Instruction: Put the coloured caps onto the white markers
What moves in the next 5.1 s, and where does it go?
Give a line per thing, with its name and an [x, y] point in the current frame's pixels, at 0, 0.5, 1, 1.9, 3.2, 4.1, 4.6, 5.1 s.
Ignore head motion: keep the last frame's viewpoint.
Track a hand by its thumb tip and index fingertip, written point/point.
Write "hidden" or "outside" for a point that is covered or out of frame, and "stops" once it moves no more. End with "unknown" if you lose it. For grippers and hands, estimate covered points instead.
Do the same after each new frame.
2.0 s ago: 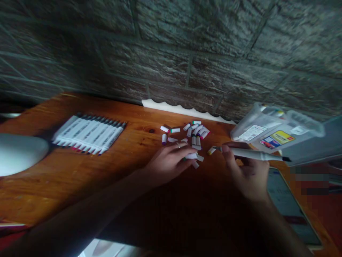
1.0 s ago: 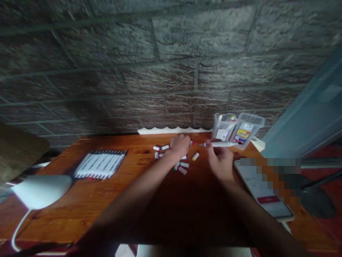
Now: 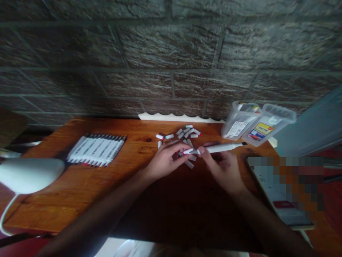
white marker with pink ink: [220, 148] [212, 152] [193, 126] [206, 145] [197, 157] [209, 174] [208, 175] [196, 153]
white cap with pink end: [188, 151] [188, 155] [186, 142] [187, 154] [177, 157] hidden hidden [181, 156]
white cap with pink end: hidden hidden hidden [228, 134] [216, 157] [225, 177] [223, 175] [216, 157]
left hand: [191, 157]/[192, 151] [192, 158]/[193, 153] [188, 149]/[187, 144] [189, 156]/[191, 151] [190, 160]/[191, 152] [202, 180]/[203, 172] [205, 181]/[204, 174] [192, 157]/[191, 149]
right hand: [200, 150]/[200, 151] [194, 158]/[193, 152] [190, 164]/[189, 161] [225, 136]/[227, 135] [207, 147]/[215, 164] [231, 132]/[210, 153] [233, 135]/[221, 160] [208, 144]/[209, 157]

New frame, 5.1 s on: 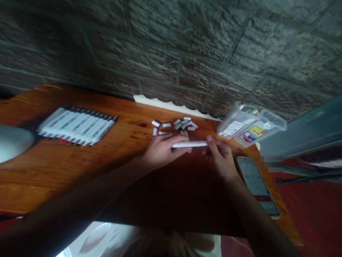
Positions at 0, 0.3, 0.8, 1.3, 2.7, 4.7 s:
white marker with pink ink: [193, 144] [192, 139] [190, 152] [209, 139] [219, 143] hidden
white cap with pink end: [177, 145] [173, 135] [192, 137] [225, 121] [246, 134] [245, 108]
white cap with pink end: [212, 151] [209, 142] [187, 168] [194, 156] [193, 152] hidden
white marker with dark blue ink: [105, 131] [105, 131] [105, 131] [105, 131] [105, 131] [115, 131]
left hand: [189, 148]/[188, 140] [187, 139]/[185, 133] [193, 151]/[189, 144] [189, 143]/[193, 139] [197, 161]/[196, 153] [127, 124]/[126, 120]
right hand: [207, 136]/[204, 150] [211, 137]/[206, 141] [187, 161]/[185, 157] [205, 149]/[206, 139] [217, 148]/[216, 133] [193, 139]/[194, 138]

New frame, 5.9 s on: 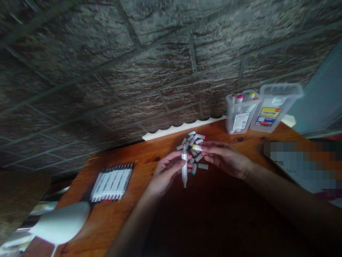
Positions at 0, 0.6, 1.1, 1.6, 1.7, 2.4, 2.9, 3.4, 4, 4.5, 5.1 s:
white cap with yellow end: [197, 148] [203, 149] [209, 149] stops
white marker with dark blue ink: [184, 167] [172, 160] [162, 155] [177, 167] [181, 169] [199, 148] [207, 145] [208, 153] [212, 156] [211, 157] [214, 142]
white cap with dark blue end: hidden hidden hidden hidden hidden hidden [184, 156] [187, 163] stops
left hand: [187, 163]/[187, 154] [172, 153]/[175, 144] [159, 150]/[161, 142] [172, 156]/[173, 151] [177, 159]/[178, 153] [190, 166]/[192, 162] [186, 162]/[188, 151] [190, 167]/[191, 159] [193, 169]/[195, 162] [192, 167]/[193, 161] [192, 168]/[191, 160]
right hand: [202, 150]/[199, 146] [205, 148]/[203, 147] [210, 151]/[210, 151] [193, 163]/[190, 163] [189, 170]/[190, 169] [201, 147]/[197, 145] [207, 140]/[208, 146] [203, 152]/[201, 151] [204, 154]/[202, 149] [203, 158]/[200, 155] [209, 141]/[210, 144]

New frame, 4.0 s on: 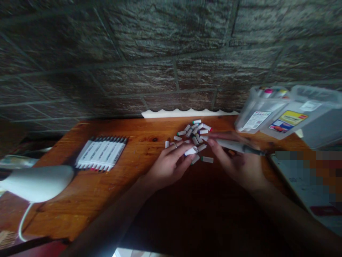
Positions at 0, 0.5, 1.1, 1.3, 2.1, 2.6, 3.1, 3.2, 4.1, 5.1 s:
white marker with dark blue ink: [234, 146] [238, 147] [236, 131] [215, 144] [244, 145] [243, 129] [239, 133] [242, 129] [244, 139] [246, 133]
left hand: [194, 157]/[198, 150] [193, 155]/[196, 149] [193, 155]/[194, 147] [191, 152]/[191, 146] [200, 162]/[197, 155] [200, 162]/[197, 155] [196, 156]/[195, 149] [193, 152]/[193, 144] [195, 156]/[196, 148] [196, 158]/[195, 151]
right hand: [212, 143]/[210, 138] [212, 147]/[210, 144] [221, 131]/[218, 135] [208, 146]/[212, 122] [211, 150]/[209, 149] [218, 134]/[219, 130] [214, 139]/[214, 140] [218, 134]/[220, 141] [216, 144]/[216, 147] [219, 136]/[217, 134]

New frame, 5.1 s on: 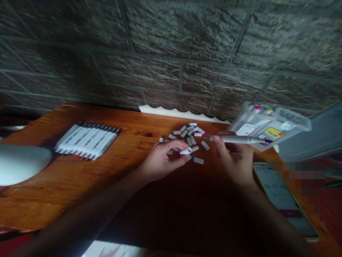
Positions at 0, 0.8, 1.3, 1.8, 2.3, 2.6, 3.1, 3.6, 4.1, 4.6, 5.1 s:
white marker with dark blue ink: [236, 140] [222, 151] [221, 152] [229, 145] [203, 144] [174, 114] [161, 109] [175, 123] [191, 147] [192, 148] [194, 151]
white cap with dark blue end: [185, 151] [186, 146] [186, 146] [190, 153] [192, 156] [168, 129] [161, 126] hidden hidden hidden hidden
white cap with dark blue end: hidden hidden hidden hidden hidden hidden hidden [198, 130] [215, 140] [219, 145] [221, 148]
left hand: [189, 157]/[189, 151] [189, 153]/[190, 146] [189, 153]/[190, 145] [191, 159]/[193, 153] [197, 161]/[199, 157] [174, 136]/[175, 131] [164, 130]/[165, 123] [174, 137]/[178, 135] [185, 149]/[181, 156] [184, 151]/[185, 155] [185, 156]/[189, 155]
right hand: [213, 139]/[211, 138] [210, 158]/[205, 158] [207, 158]/[203, 160] [207, 146]/[206, 147] [198, 160]/[196, 152] [192, 127]/[185, 124] [184, 136]/[184, 135] [196, 135]/[195, 130] [218, 141]/[210, 141] [215, 146]/[209, 144] [217, 148]/[210, 147]

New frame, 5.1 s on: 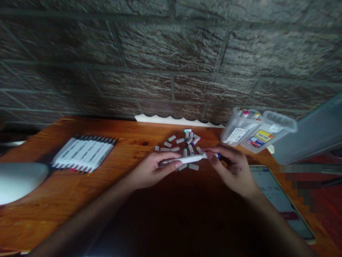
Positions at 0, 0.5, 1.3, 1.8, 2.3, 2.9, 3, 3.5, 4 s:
white marker with dark blue ink: [188, 159] [197, 174] [198, 184] [195, 177] [197, 180] [198, 187] [199, 185] [186, 160] [188, 157]
white cap with dark blue end: [213, 155] [212, 173] [213, 185] [209, 178] [211, 182] [212, 188] [214, 185] [203, 159] [209, 151]
left hand: [180, 164]/[184, 163] [189, 181]/[193, 171] [192, 190]/[188, 184] [191, 183]/[189, 174] [194, 187]/[190, 183] [198, 193]/[193, 192] [199, 192]/[193, 191] [184, 165]/[183, 152] [184, 166]/[185, 157]
right hand: [209, 155]/[203, 154] [212, 148]/[190, 159] [211, 149]/[203, 176] [211, 145]/[199, 165] [214, 142]/[202, 161] [219, 148]/[209, 172] [218, 147]/[208, 171] [196, 158]/[196, 157] [212, 147]/[207, 148]

